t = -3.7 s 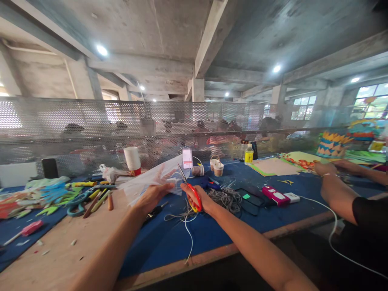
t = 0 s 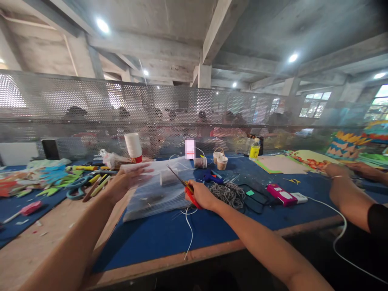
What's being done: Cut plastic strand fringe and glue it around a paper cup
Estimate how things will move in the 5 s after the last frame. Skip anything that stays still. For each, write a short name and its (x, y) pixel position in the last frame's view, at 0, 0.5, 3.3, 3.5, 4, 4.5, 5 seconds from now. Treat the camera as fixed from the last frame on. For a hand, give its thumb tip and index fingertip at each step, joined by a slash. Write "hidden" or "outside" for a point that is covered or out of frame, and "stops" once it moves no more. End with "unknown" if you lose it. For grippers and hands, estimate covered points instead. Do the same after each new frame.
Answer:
red and yellow handled scissors: (188, 189) (197, 183) (208, 169) (208, 167) (206, 168) (203, 172) (206, 169)
translucent white plastic mesh sheet: (156, 188) (155, 171) (157, 192) (162, 204) (168, 206) (166, 201) (167, 202)
left hand: (145, 169)/(150, 164) (133, 166)/(135, 156) unknown
right hand: (186, 196)/(188, 193) (188, 182)/(192, 184) (195, 169)/(201, 168) (195, 169)/(201, 168) (192, 167)/(198, 168) (190, 174)/(197, 172) (192, 172)/(198, 171)

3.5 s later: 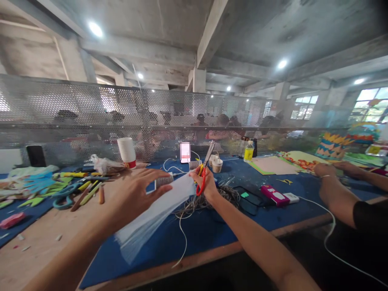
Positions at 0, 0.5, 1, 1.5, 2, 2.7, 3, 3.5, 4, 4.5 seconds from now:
red and yellow handled scissors: (202, 171) (200, 172) (198, 175) (200, 172) (203, 172) (202, 172) (199, 175) stops
translucent white plastic mesh sheet: (156, 210) (163, 212) (160, 207) (162, 208) (162, 208) (160, 208) (158, 207) (154, 220) (152, 223) (152, 224)
left hand: (173, 189)/(174, 177) (176, 187)/(179, 178) (172, 180)/(169, 187) (173, 181)/(171, 186) (173, 184)/(174, 183) (171, 178)/(174, 181) (168, 176)/(167, 174) (179, 185)/(177, 188) (179, 189)/(176, 189) (178, 194)/(176, 192)
right hand: (190, 172)/(196, 171) (187, 171)/(193, 172) (185, 178)/(192, 176) (187, 176)/(193, 174) (190, 174)/(194, 174) (190, 173)/(196, 172) (186, 180)/(194, 176) stops

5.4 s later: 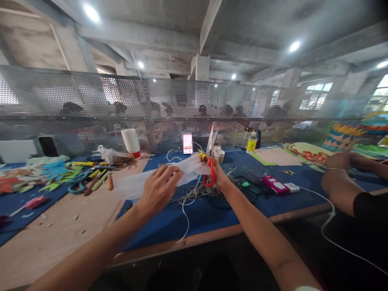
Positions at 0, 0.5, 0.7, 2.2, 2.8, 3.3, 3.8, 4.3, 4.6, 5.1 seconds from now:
red and yellow handled scissors: (208, 163) (212, 184) (221, 191) (219, 278) (217, 272) (215, 274) (217, 275) (216, 276) (217, 279) (218, 282)
translucent white plastic mesh sheet: (159, 179) (161, 200) (163, 202) (164, 210) (166, 209) (166, 209) (166, 209) (166, 210) (167, 212) (167, 213)
left hand: (173, 180)/(183, 174) (173, 214)/(186, 204) (175, 222)/(186, 213) (182, 230)/(191, 225) (183, 235)/(194, 231) (184, 235)/(195, 231) (185, 236)/(196, 234) (184, 236)/(196, 233) (186, 240)/(198, 238) (185, 242)/(198, 239)
right hand: (198, 164)/(199, 163) (203, 195)/(206, 191) (209, 197)/(213, 196) (213, 256)/outside (207, 250)/(204, 284) (207, 253)/(202, 285) (207, 255)/(208, 287) (206, 257)/(208, 289) (210, 257)/(207, 290) (211, 260)/outside

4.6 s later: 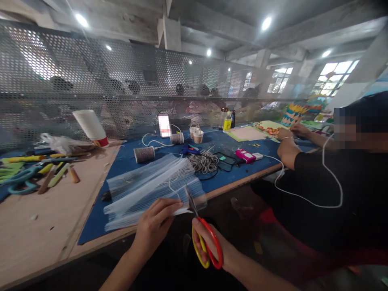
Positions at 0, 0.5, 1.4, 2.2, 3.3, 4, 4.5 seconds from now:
red and yellow handled scissors: (202, 230) (203, 232) (204, 236) (197, 202) (195, 192) (180, 162) (180, 162)
translucent white plastic mesh sheet: (150, 191) (151, 191) (151, 191) (151, 179) (147, 182) (149, 164) (146, 156)
left hand: (173, 210)/(183, 206) (172, 211)/(183, 206) (172, 206)/(181, 199) (166, 182)/(177, 177) (138, 141)/(138, 144) (157, 143)/(152, 136) (166, 159)/(169, 154)
right hand: (195, 217)/(195, 241) (196, 219)/(197, 245) (199, 221)/(196, 251) (190, 186)/(186, 215) (190, 177)/(187, 206) (174, 150)/(174, 169) (174, 152)/(175, 169)

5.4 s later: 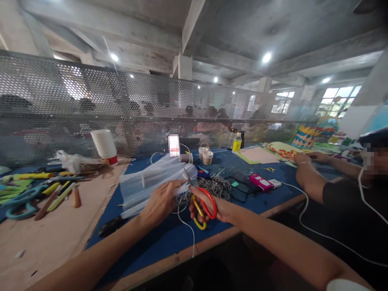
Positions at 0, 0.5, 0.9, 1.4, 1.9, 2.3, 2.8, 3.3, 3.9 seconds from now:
red and yellow handled scissors: (198, 200) (202, 204) (204, 207) (205, 206) (206, 206) (206, 208) (209, 213) (212, 217) (209, 214)
left hand: (173, 194)/(185, 182) (172, 196)/(187, 185) (172, 198)/(187, 188) (175, 198)/(188, 191) (183, 196)/(185, 185) (174, 189)/(179, 185) (174, 192)/(181, 186) (173, 195)/(184, 191) (180, 198)/(188, 195)
right hand: (193, 185)/(190, 209) (193, 189)/(197, 210) (195, 193)/(200, 212) (197, 190)/(200, 215) (199, 191)/(201, 218) (199, 190)/(200, 218) (202, 193)/(203, 227) (205, 196)/(203, 232) (203, 194)/(201, 228)

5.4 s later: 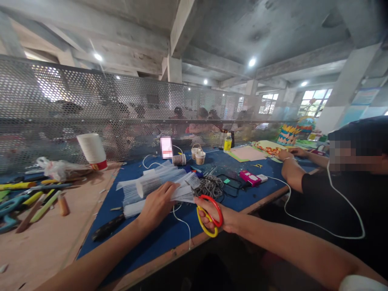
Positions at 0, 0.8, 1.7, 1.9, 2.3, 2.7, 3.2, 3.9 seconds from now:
right hand: (194, 197)/(202, 215) (198, 193)/(199, 224) (201, 189)/(197, 223) (201, 190)/(197, 224) (201, 192)/(198, 228) (201, 192)/(197, 228) (201, 189)/(194, 222) (197, 191)/(196, 221)

